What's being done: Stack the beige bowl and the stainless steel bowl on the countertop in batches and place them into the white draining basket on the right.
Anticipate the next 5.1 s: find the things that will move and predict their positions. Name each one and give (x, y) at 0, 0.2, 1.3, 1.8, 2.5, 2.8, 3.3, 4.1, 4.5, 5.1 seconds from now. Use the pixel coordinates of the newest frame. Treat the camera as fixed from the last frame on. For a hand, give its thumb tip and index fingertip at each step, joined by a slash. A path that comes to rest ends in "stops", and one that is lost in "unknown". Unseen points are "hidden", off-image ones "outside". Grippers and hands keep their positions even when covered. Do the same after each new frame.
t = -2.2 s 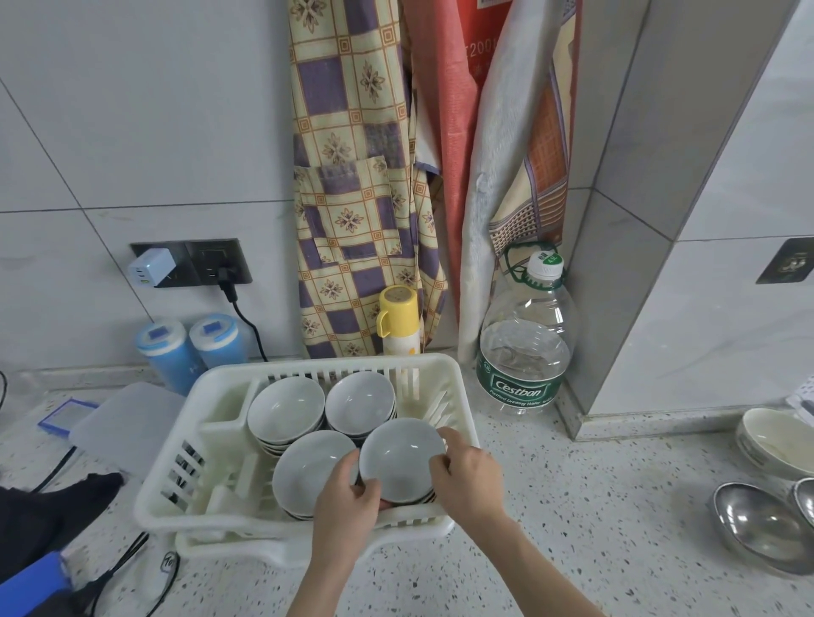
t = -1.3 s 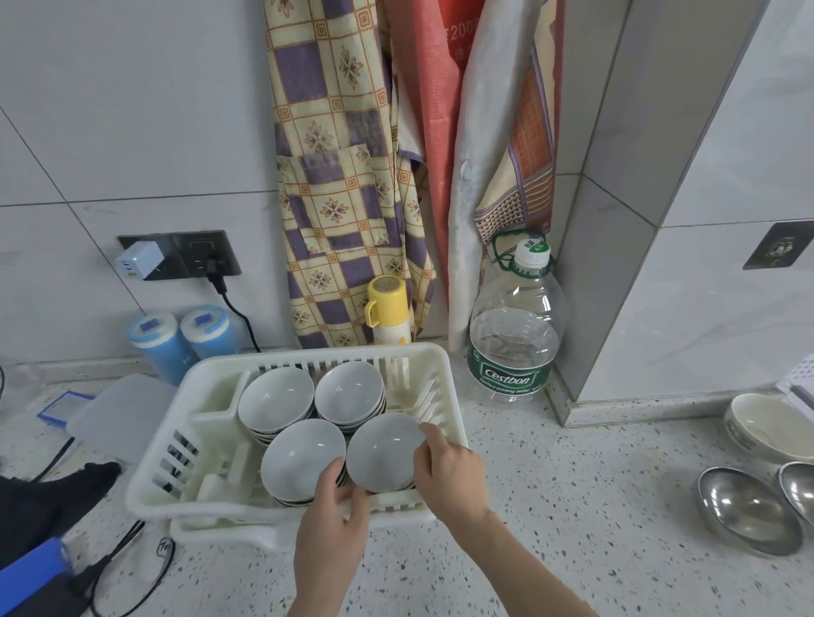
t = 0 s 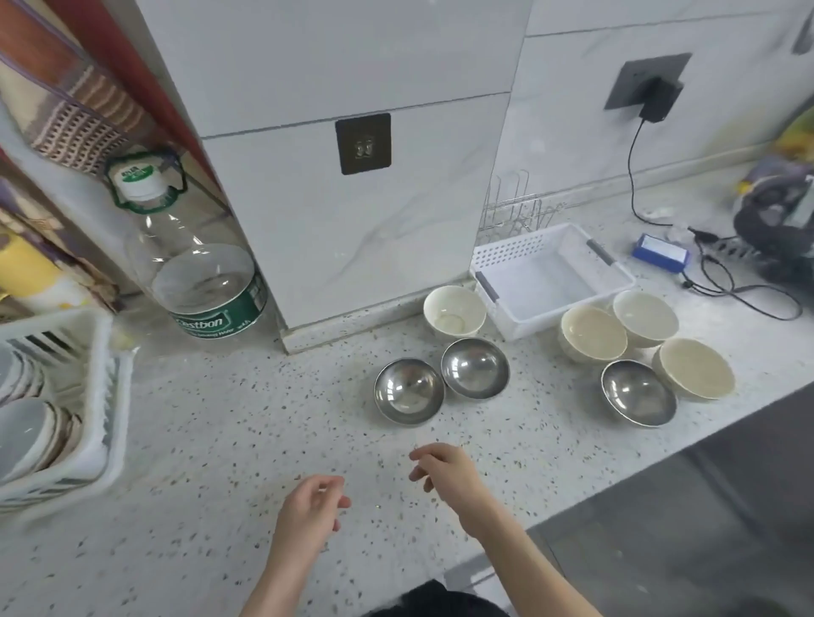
off-white ceramic bowl: (645, 319) (645, 319) (645, 319) (642, 317) (667, 265) (627, 260) (567, 257) (513, 266) (504, 272) (507, 283)
off-white ceramic bowl with ring mark inside: (454, 313) (454, 313) (454, 313) (454, 313) (454, 313) (449, 315) (440, 321) (444, 305) (478, 289) (523, 252)
left hand: (338, 478)/(345, 483) (376, 472)/(382, 476) (603, 370)/(606, 371) (591, 353)/(593, 352) (508, 299)/(512, 300) (437, 308)/(414, 307) (424, 331)/(422, 338) (429, 323)/(438, 323) (463, 307)/(475, 305) (500, 267)/(508, 274)
right hand: (428, 464)/(407, 459) (459, 467)/(438, 458) (702, 314)/(688, 304) (674, 325)/(672, 334) (694, 283)/(682, 294) (650, 278)/(641, 290) (594, 268)/(590, 284) (539, 279)/(532, 289) (528, 285)/(523, 294) (557, 239)/(546, 253)

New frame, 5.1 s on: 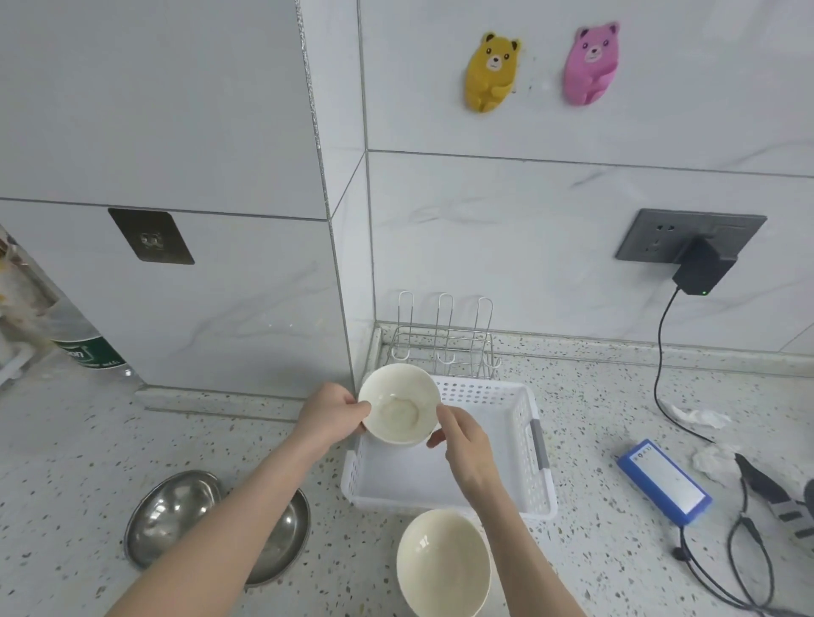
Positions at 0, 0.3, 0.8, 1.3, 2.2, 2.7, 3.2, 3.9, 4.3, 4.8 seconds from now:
beige bowl with grid pattern: (443, 564) (443, 564) (443, 564) (443, 564) (443, 564) (442, 560) (425, 553) (423, 547) (397, 530) (393, 510)
beige bowl with grid pattern: outside outside outside outside outside outside outside outside (605, 559) (505, 448)
left hand: (360, 411)/(361, 425) (373, 407)/(372, 422) (368, 406)/(357, 389) (370, 402)/(358, 394) (325, 551)/(329, 548) (414, 577)/(414, 593) (393, 577)/(397, 582) (390, 581)/(401, 580) (362, 567)/(375, 565) (363, 544)/(373, 540)
right hand: (439, 406)/(425, 417) (441, 418)/(433, 416) (429, 423)/(424, 420) (429, 424)/(433, 401) (433, 548)/(438, 511) outside/(563, 614) outside outside (594, 565)/(565, 563) (502, 449)/(494, 453)

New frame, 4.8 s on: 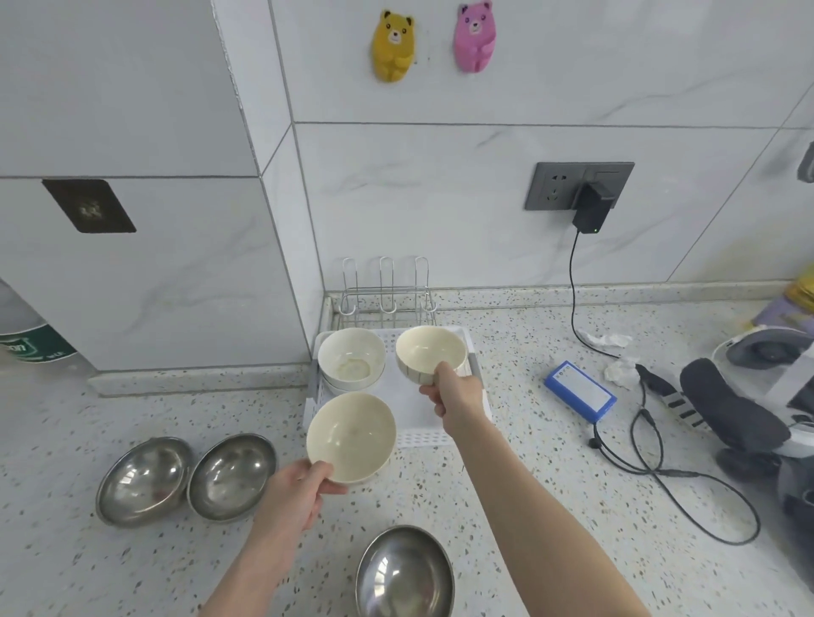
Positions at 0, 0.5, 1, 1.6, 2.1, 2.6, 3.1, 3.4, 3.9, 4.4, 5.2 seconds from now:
beige bowl with grid pattern: (351, 438) (346, 431) (352, 432) (354, 431) (354, 427) (361, 405) (412, 358) (428, 356) (435, 349) (431, 355) (430, 355)
beige bowl with grid pattern: (431, 354) (428, 362) (429, 361) (427, 360) (429, 362) (430, 379) stops
left hand: (325, 466)/(334, 463) (322, 461)/(332, 456) (329, 460)/(331, 451) (329, 456)/(333, 446) (330, 451)/(334, 445) (337, 428)/(344, 424) (387, 369)/(394, 378) (405, 359)/(405, 363) (420, 368)/(413, 345) (418, 376)/(419, 362) (331, 451)/(344, 453)
right hand: (441, 375)/(434, 379) (435, 392)/(429, 388) (429, 389)/(426, 389) (441, 383)/(444, 370) (440, 398)/(436, 372) (440, 397)/(439, 369) (462, 355)/(445, 359) (454, 371)/(449, 358) (460, 363)/(459, 355) (455, 367)/(457, 365) (435, 426)/(424, 417)

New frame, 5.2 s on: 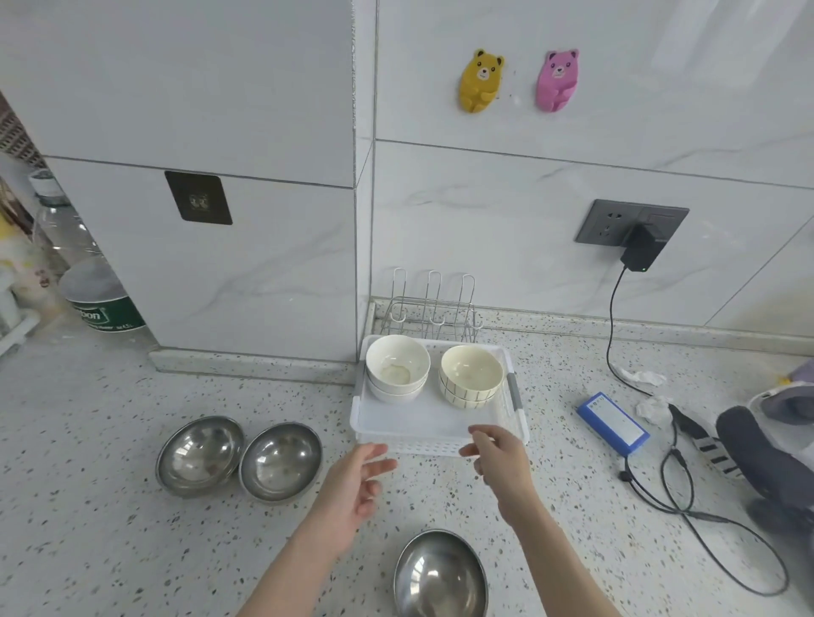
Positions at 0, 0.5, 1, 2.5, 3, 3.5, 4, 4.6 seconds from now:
stainless steel bowl: (200, 455) (200, 455) (200, 455) (338, 394) (390, 405) (393, 407) (396, 408) (392, 420)
stainless steel bowl: (280, 461) (280, 461) (280, 462) (456, 406) (528, 403) (509, 421) (488, 410) (476, 418)
left hand: (380, 449)/(390, 453) (208, 484)/(215, 486) (185, 483)/(185, 480) (326, 415)/(322, 404) (376, 427)/(366, 411) (378, 426)/(366, 409) (381, 431)/(372, 413) (376, 433)/(375, 435)
right hand: (478, 438)/(468, 428) (347, 484)/(357, 471) (301, 487)/(333, 473) (485, 435)/(481, 413) (551, 420)/(551, 398) (541, 409)/(539, 417) (516, 388)/(510, 402) (503, 408)/(500, 421)

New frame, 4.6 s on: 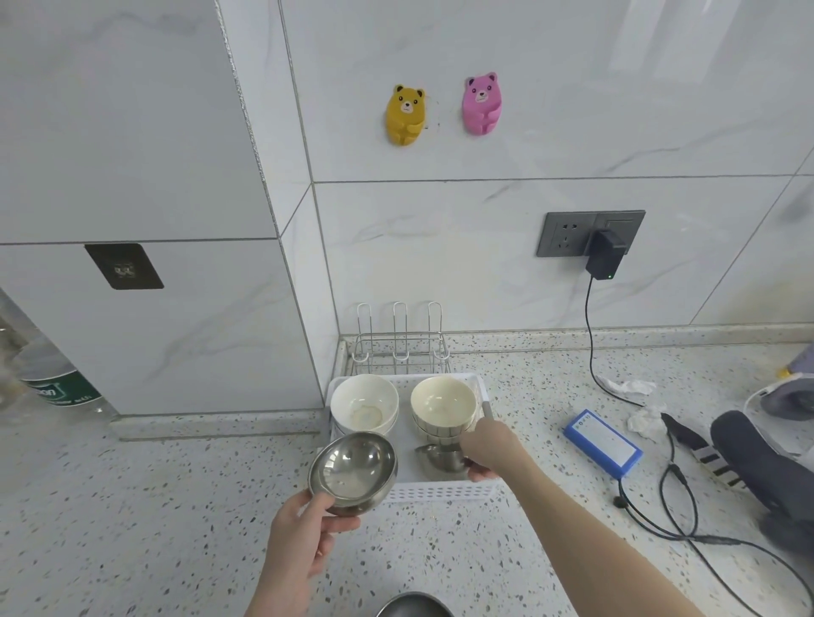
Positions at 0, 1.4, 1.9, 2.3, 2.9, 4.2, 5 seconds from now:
stainless steel bowl: (352, 473) (373, 455) (364, 461) stops
stainless steel bowl: (413, 607) (413, 607) (413, 607) (413, 607) (413, 607) (362, 517) (368, 489)
left hand: (334, 491)/(336, 492) (344, 426)/(345, 440) (357, 457)/(338, 433) (350, 470)/(342, 449) outside/(365, 604) (326, 532)/(338, 544) (351, 500)/(339, 466)
right hand: (475, 443)/(473, 458) (370, 444)/(388, 442) (376, 459)/(383, 455) (390, 463)/(380, 450) (451, 559)/(438, 553) (371, 577)/(382, 491) (372, 518)/(396, 468)

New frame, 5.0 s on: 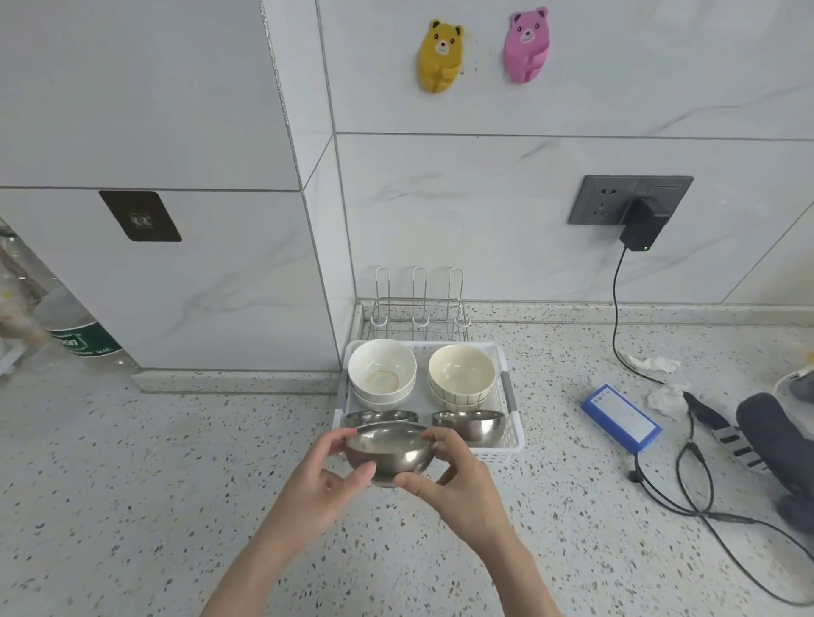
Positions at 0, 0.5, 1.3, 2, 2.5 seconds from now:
stainless steel bowl: (389, 452) (386, 378) (386, 387) (385, 404) (384, 406)
left hand: (372, 462)/(360, 428) (367, 378)/(358, 371) (373, 383)/(366, 373) (367, 410)/(366, 396) (330, 400)/(337, 396)
right hand: (393, 480)/(417, 433) (390, 360)/(409, 372) (393, 373)/(408, 389) (384, 400)/(405, 395) (415, 411)/(427, 385)

